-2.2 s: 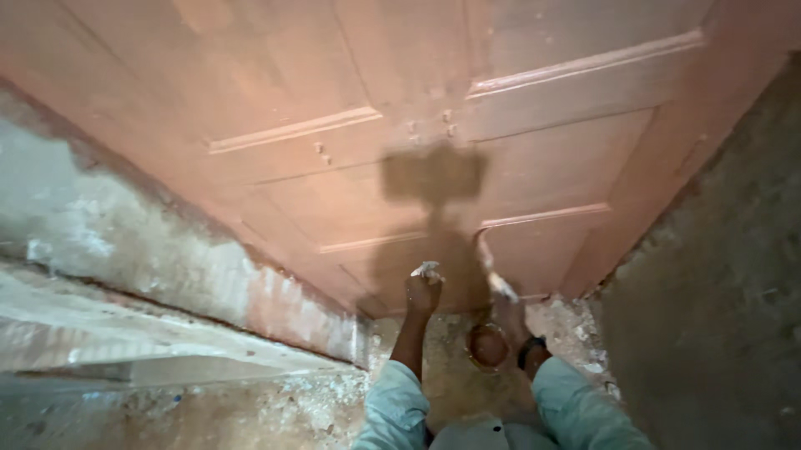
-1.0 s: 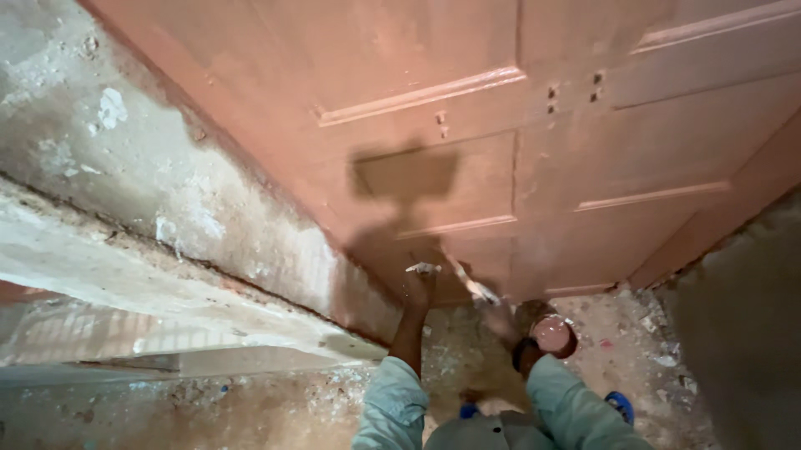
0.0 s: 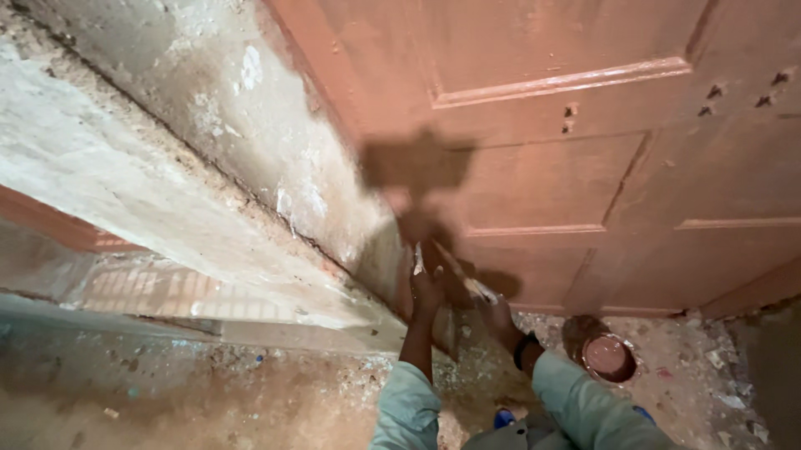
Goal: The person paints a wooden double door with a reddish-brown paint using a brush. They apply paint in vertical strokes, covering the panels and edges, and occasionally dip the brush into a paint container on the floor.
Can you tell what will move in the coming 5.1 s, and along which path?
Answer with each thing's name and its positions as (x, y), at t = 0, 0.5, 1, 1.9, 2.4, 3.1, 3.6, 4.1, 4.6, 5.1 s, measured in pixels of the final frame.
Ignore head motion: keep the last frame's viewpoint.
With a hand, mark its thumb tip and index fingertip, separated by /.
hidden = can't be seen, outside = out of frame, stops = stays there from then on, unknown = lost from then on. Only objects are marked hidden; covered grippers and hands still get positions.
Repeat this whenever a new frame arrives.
wide paintbrush with wooden handle: (468, 281) (593, 294) (482, 272) (498, 248) (579, 212) (604, 287) (685, 389) (631, 376) (627, 387) (722, 384)
left hand: (448, 261)/(426, 246) (470, 261)/(443, 235) (461, 248)/(429, 227) (466, 213)/(441, 188) (472, 211)/(450, 185) (531, 246)/(512, 222) (589, 384)/(572, 360) (608, 403)/(590, 377) (593, 400)/(581, 377) (617, 369)/(622, 339)
right hand: (461, 277)/(462, 268) (574, 285)/(579, 283) (482, 278)/(486, 271) (500, 253)/(500, 235) (558, 245)/(573, 224) (578, 310)/(579, 306) (710, 418)/(702, 400) (635, 379)/(631, 368) (654, 394)/(641, 379) (775, 429)/(752, 406)

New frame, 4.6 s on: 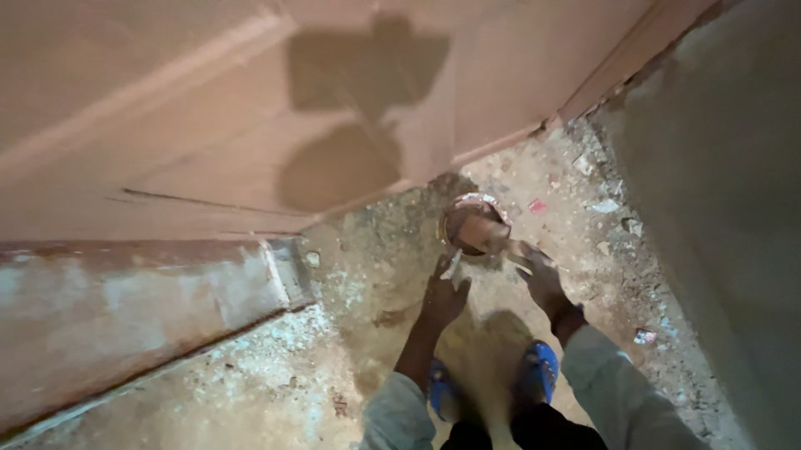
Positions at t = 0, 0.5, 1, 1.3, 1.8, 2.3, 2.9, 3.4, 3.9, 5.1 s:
wide paintbrush with wooden handle: (503, 244) (595, 215) outside hidden hidden hidden hidden hidden hidden hidden
left hand: (474, 273)/(456, 253) (476, 252)/(473, 208) outside unknown
right hand: (530, 240)/(515, 227) (657, 247)/(630, 227) outside unknown

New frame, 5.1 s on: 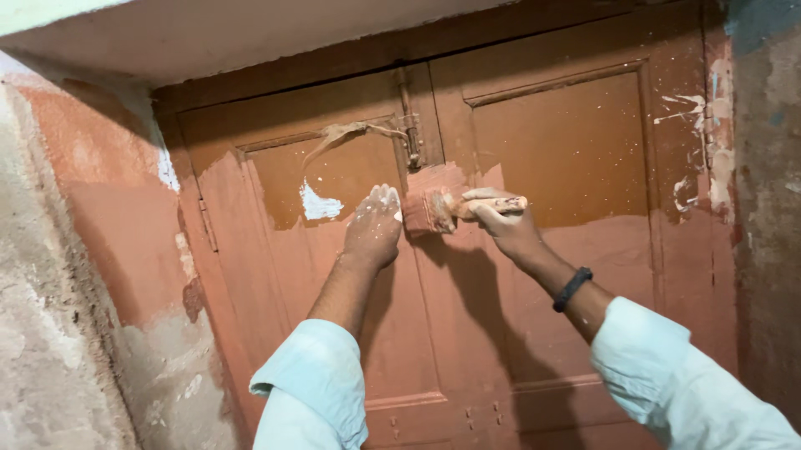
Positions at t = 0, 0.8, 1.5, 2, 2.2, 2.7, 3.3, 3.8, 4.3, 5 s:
wide paintbrush with wooden handle: (452, 209) (433, 184) (436, 205) (433, 149) (434, 136) (440, 143) (441, 152) (455, 197) (453, 136) (348, 162)
left hand: (383, 228)/(391, 191) (366, 236)/(371, 200) (376, 232)/(380, 195) (381, 225)/(385, 185) (392, 216)/(397, 178) (423, 206)/(422, 166) (407, 200)/(407, 161) (413, 204)/(416, 169) (422, 208)/(420, 168) (431, 218)/(429, 188)
right hand: (474, 203)/(463, 199) (435, 193)/(433, 179) (434, 208)/(434, 197) (442, 169)/(441, 150) (442, 161)/(442, 142) (448, 151)/(447, 140) (446, 163)/(442, 152) (461, 200)/(465, 193) (456, 138)/(455, 125) (354, 185)/(348, 169)

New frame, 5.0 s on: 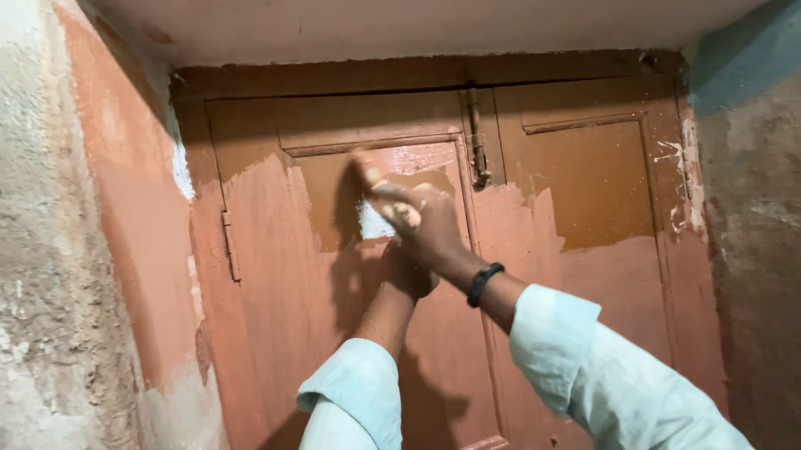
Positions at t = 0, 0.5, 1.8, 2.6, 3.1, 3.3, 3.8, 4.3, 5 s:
wide paintbrush with wooden handle: (380, 185) (472, 154) (479, 142) (483, 265) (462, 160) (444, 208) (449, 294) (418, 162) (396, 306)
left hand: (437, 251)/(430, 222) (411, 254)/(407, 220) (394, 250)/(389, 216) (393, 240)/(388, 210) (384, 245)/(381, 215) (375, 246)/(375, 216) (369, 246)/(368, 216) (351, 242)/(351, 210) (332, 237)/(328, 210)
right hand: (385, 210)/(379, 192) (469, 167)/(470, 153) (485, 166)/(485, 154) (503, 274)/(491, 264) (475, 187)/(471, 178) (467, 241)/(458, 234) (469, 304)/(456, 297) (430, 191)/(420, 181) (421, 315)/(406, 311)

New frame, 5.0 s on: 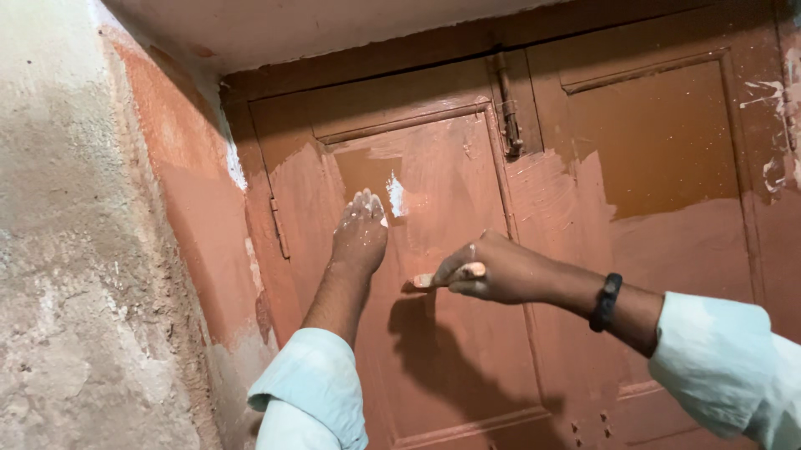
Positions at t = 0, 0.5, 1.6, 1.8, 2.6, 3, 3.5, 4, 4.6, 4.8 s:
wide paintbrush with wooden handle: (434, 280) (411, 152) (379, 175) (366, 166) (368, 237) (366, 297) (364, 149) (352, 175) (364, 155) (357, 189)
left hand: (378, 216)/(373, 190) (366, 220)/(362, 189) (341, 230)/(331, 203) (325, 231)/(317, 203) (308, 245)/(301, 215) (302, 247)/(294, 216) (320, 237)/(314, 208) (342, 227)/(335, 199) (332, 236)/(323, 208) (330, 238)/(321, 210)
right hand: (459, 289)/(444, 284) (428, 178)/(415, 169) (400, 196)/(389, 188) (383, 195)/(368, 187) (379, 272)/(369, 272) (389, 299)/(371, 298) (372, 170)/(374, 152) (365, 180)/(357, 171) (375, 161)/(372, 149) (367, 188)/(363, 183)

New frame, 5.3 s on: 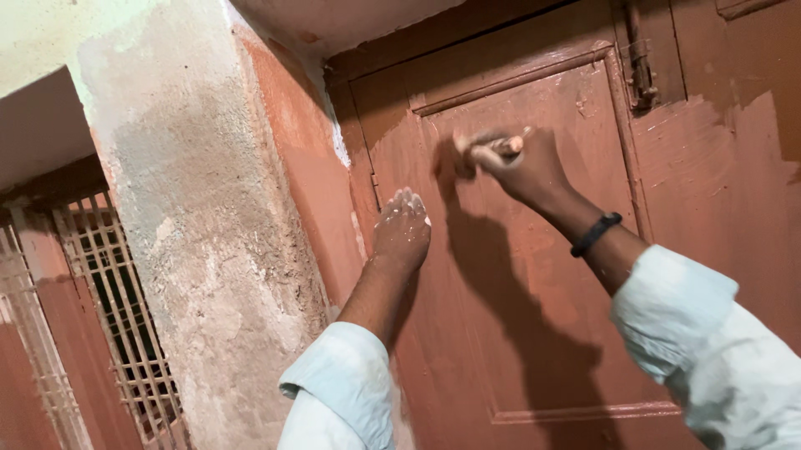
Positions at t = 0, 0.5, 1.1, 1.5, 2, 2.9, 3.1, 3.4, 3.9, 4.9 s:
wide paintbrush with wooden handle: (471, 153) (475, 127) (454, 150) (474, 134) (489, 134) (619, 96) (618, 92) (550, 119) (416, 162) (490, 332)
left hand: (423, 213)/(413, 187) (428, 209)/(421, 181) (443, 204)/(433, 174) (436, 203)/(427, 176) (436, 208)/(432, 180) (517, 197)/(512, 169) (523, 199)/(518, 170) (522, 221)/(518, 190) (469, 235)/(468, 211) (416, 240)/(404, 214)
right hand: (474, 151)/(474, 142) (479, 181)/(467, 165) (459, 201)/(452, 196) (482, 179)/(463, 166) (482, 176)/(464, 164) (627, 142)/(607, 129) (617, 136)/(607, 124) (543, 159)/(535, 145) (425, 194)/(420, 186) (516, 347)/(506, 346)

